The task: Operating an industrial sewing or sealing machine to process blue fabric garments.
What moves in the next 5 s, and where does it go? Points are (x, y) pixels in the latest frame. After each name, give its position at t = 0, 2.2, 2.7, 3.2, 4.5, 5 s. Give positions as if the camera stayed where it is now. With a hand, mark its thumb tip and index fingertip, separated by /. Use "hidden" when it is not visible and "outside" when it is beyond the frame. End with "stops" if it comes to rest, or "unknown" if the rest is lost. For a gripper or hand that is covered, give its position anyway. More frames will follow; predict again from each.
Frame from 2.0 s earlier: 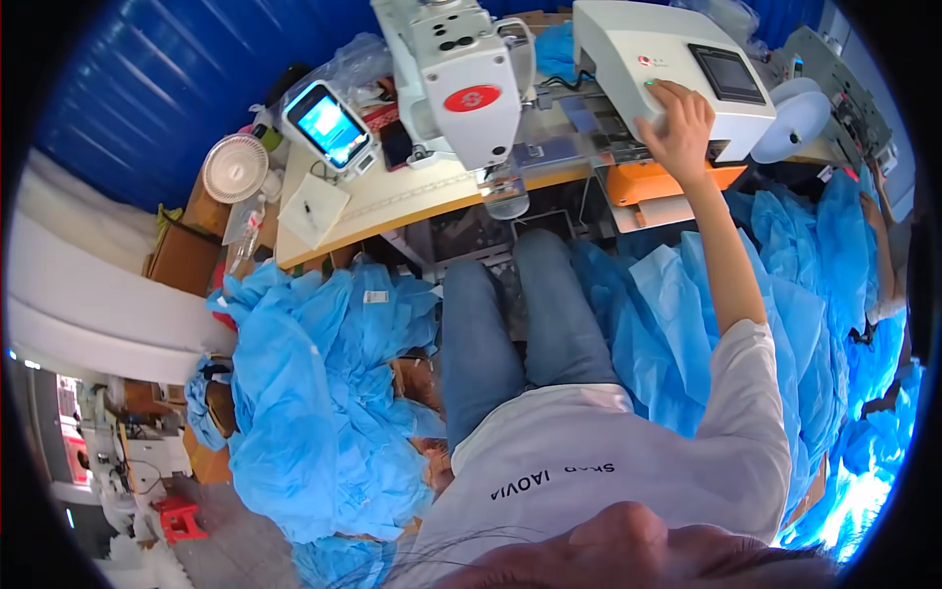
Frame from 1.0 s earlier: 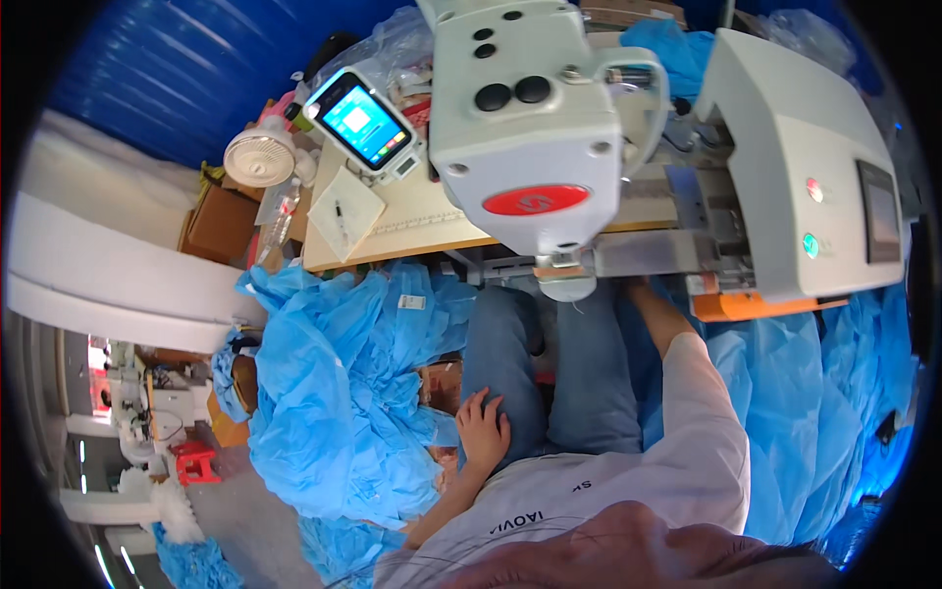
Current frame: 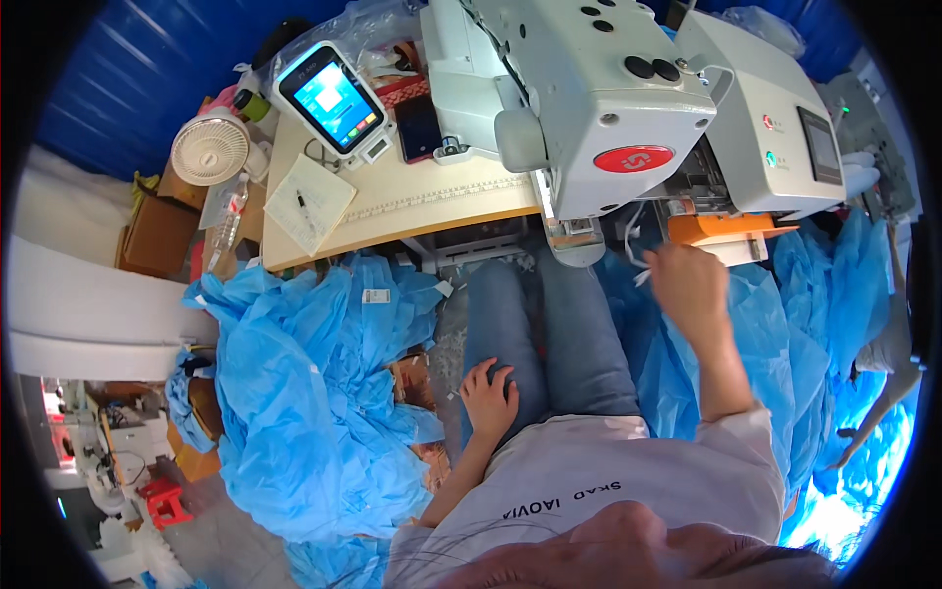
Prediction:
blue disposable gown: (309, 442) (300, 457) (316, 455) (528, 414) (551, 340) (527, 349)
left hand: (512, 385)/(510, 372) (325, 393)/(320, 393) (356, 497)/(346, 495) (399, 436)/(396, 432) (399, 317)/(398, 314) (328, 368)/(329, 367)

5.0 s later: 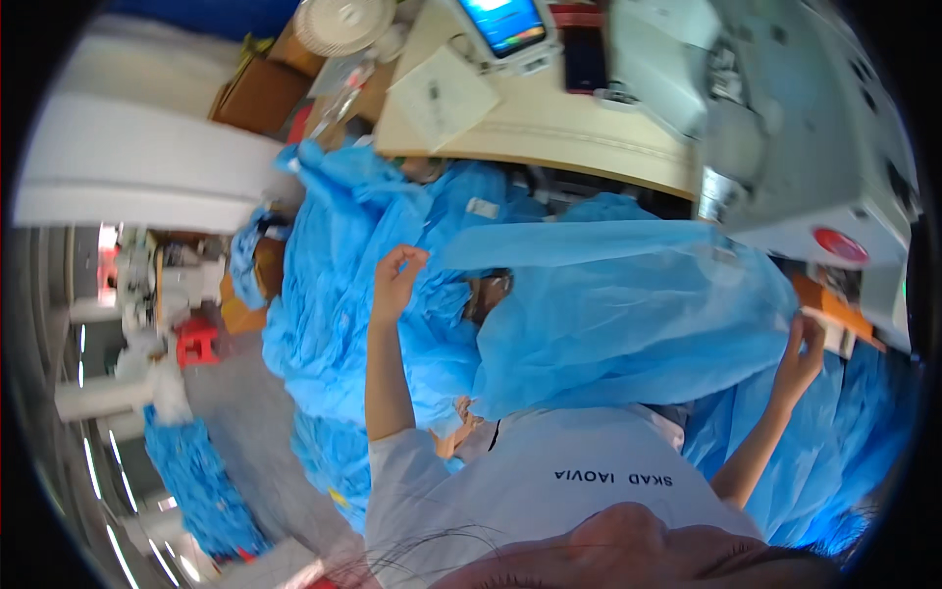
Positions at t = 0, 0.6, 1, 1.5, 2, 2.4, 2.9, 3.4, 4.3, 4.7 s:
blue disposable gown: (626, 317) (678, 343) (804, 457) stops
blue disposable gown: hidden (385, 295) (420, 301) (633, 353) (630, 358) (619, 327) (606, 303) (603, 310) (637, 322) (648, 309)
left hand: (420, 260)/(420, 260) (407, 251)/(398, 247) (430, 313)/(433, 307) (603, 290)/(602, 283) (534, 265)/(544, 251) (497, 231)/(503, 228) (451, 265)/(450, 259) (409, 278)/(409, 280) (482, 232)/(469, 236) (514, 240)/(509, 235)
right hand: (786, 321)/(798, 311) (812, 485)/(825, 479) (617, 329)/(620, 283) (714, 351)/(726, 330) (743, 360)/(742, 344) (760, 273)/(760, 272) (752, 255)/(754, 272) (728, 281)/(751, 259) (794, 289)/(804, 285) (825, 279)/(838, 280)

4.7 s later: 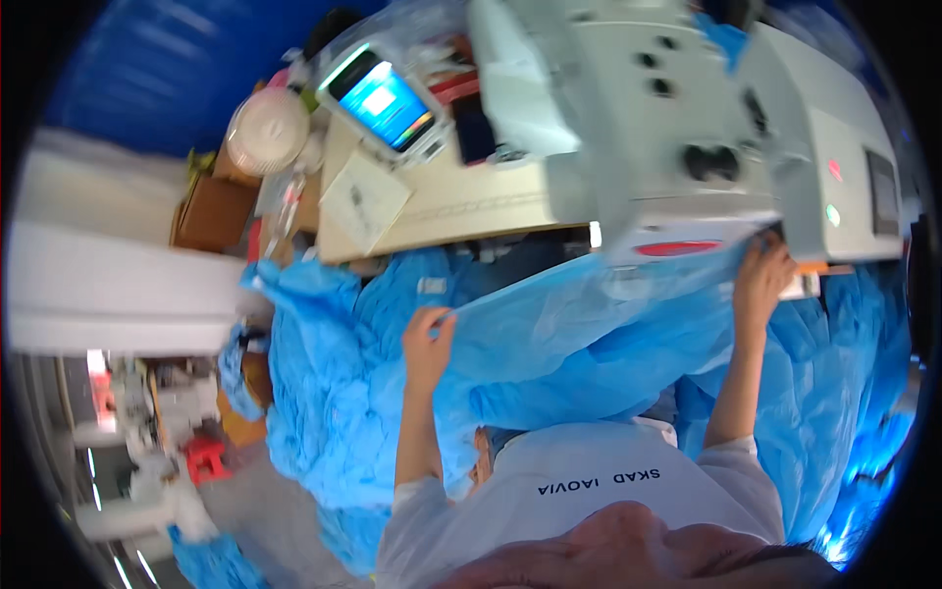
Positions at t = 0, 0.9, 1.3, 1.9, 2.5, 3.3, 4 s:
blue disposable gown: (581, 339) (541, 349) (570, 363) (601, 343) (571, 355) (574, 359) (592, 337)
left hand: (451, 314)/(446, 311) (400, 301)/(396, 301) (438, 300)/(436, 300) (492, 283)/(482, 290) (414, 362)/(416, 365) (429, 316)/(431, 315) (477, 274)/(467, 281)
right hand: (757, 239)/(771, 234) (641, 267)/(663, 248) (719, 291)/(719, 293) (756, 241)/(764, 248) (711, 255)/(723, 241) (714, 303)/(715, 298) (768, 258)/(774, 261)

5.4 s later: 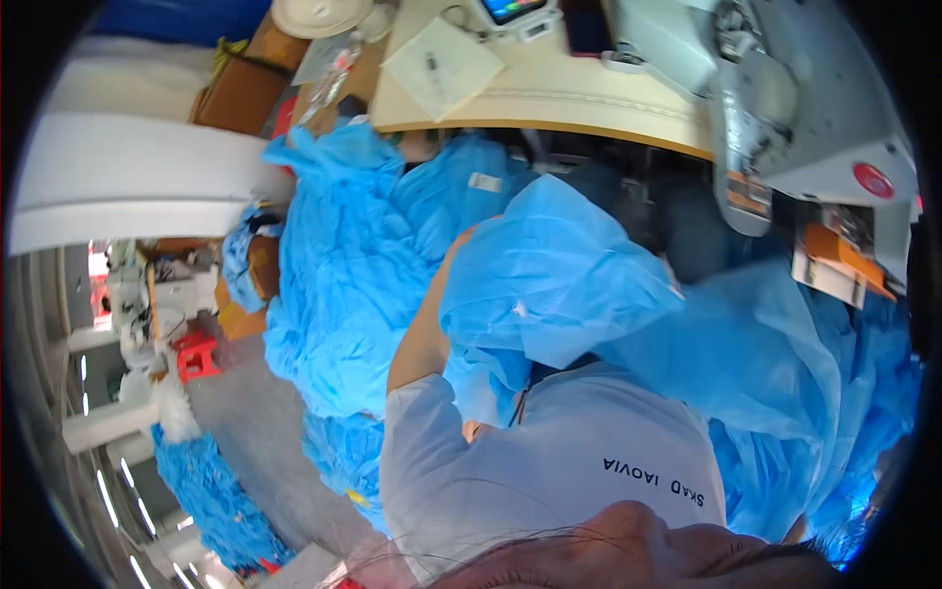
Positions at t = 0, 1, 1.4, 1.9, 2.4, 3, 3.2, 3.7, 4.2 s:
blue disposable gown: (545, 280) (653, 313) (685, 316) (692, 295) (652, 283) (647, 242) (642, 245) (649, 246) (666, 262)
left hand: (493, 229)/(512, 221) (541, 294)/(546, 269) (658, 276)/(670, 247) (617, 251)/(613, 249) (471, 222)/(477, 219) (460, 253)/(455, 243) (434, 280)/(433, 273) (403, 250)/(407, 249) (451, 201)/(449, 207)
right hand: (802, 505)/(811, 493) (751, 285)/(750, 285) (756, 312)/(768, 295) (786, 259)/(777, 261) (792, 242)/(788, 245) (765, 212)/(769, 214) (778, 211)/(779, 216) (752, 214)/(778, 205) (800, 258)/(804, 264)

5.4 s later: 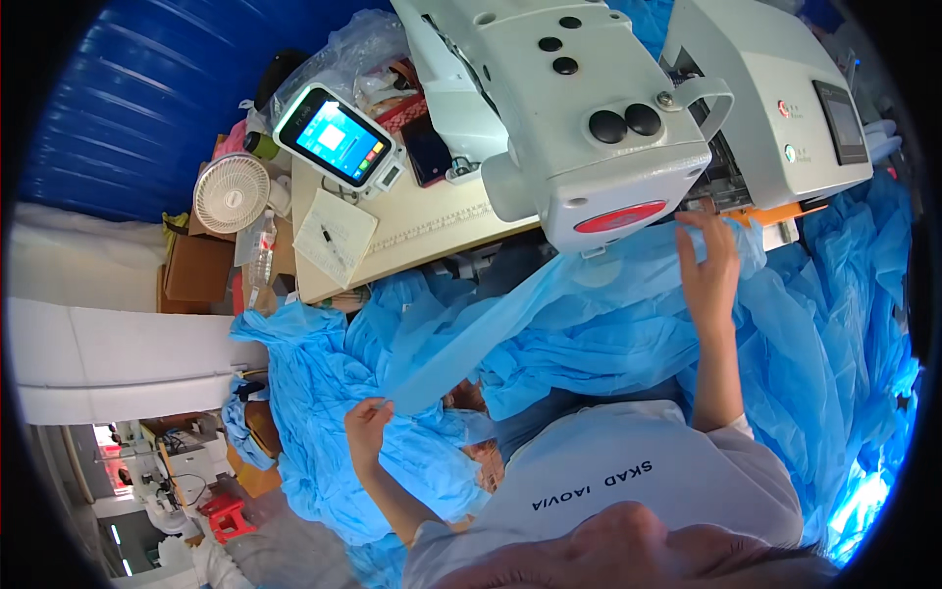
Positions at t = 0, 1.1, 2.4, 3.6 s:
blue disposable gown: (567, 331) (573, 324) (566, 326) (580, 314)
left hand: (389, 407)/(389, 403) (400, 337)/(396, 348) (374, 366)/(369, 361) (464, 290)/(460, 292)
right hand: (670, 231)/(674, 220) (658, 236)/(668, 235) (613, 255)/(638, 237) (724, 200)/(731, 204)

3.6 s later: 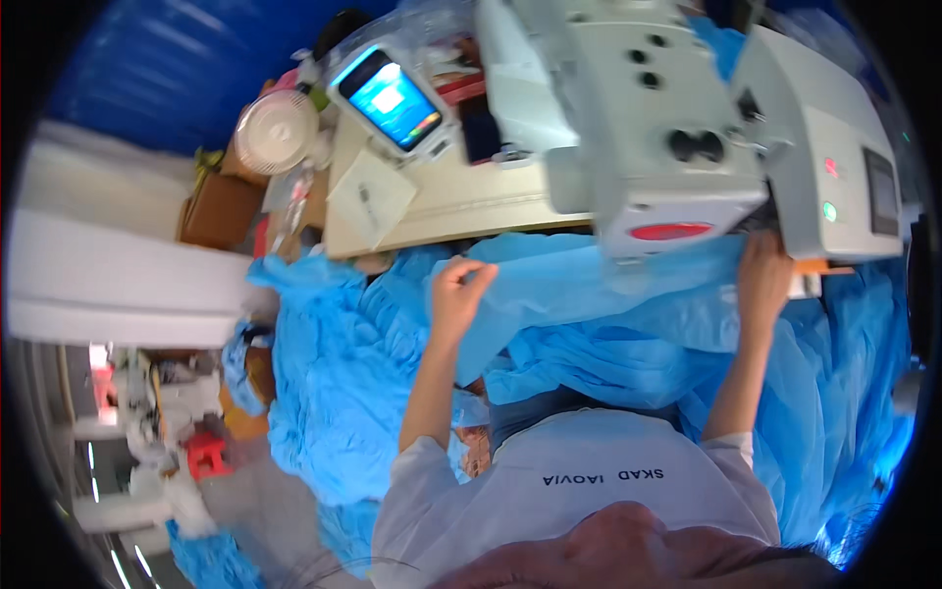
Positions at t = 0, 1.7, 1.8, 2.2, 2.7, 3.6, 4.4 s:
blue disposable gown: (603, 317) (789, 416) stops
blue disposable gown: hidden (390, 362) (393, 364) (515, 381) (582, 378) (560, 338) (555, 346)
left hand: (493, 272)/(488, 274) (382, 374)/(377, 366) (386, 379)/(380, 369) (459, 385)/(460, 370) (499, 335)/(504, 332) (427, 364)/(424, 363) (390, 325)/(395, 319)
right hand: (757, 239)/(763, 244) (569, 351)/(556, 338) (532, 359)/(516, 343) (548, 372)/(547, 355) (698, 300)/(692, 312) (668, 240)/(673, 247) (677, 285)/(692, 284)

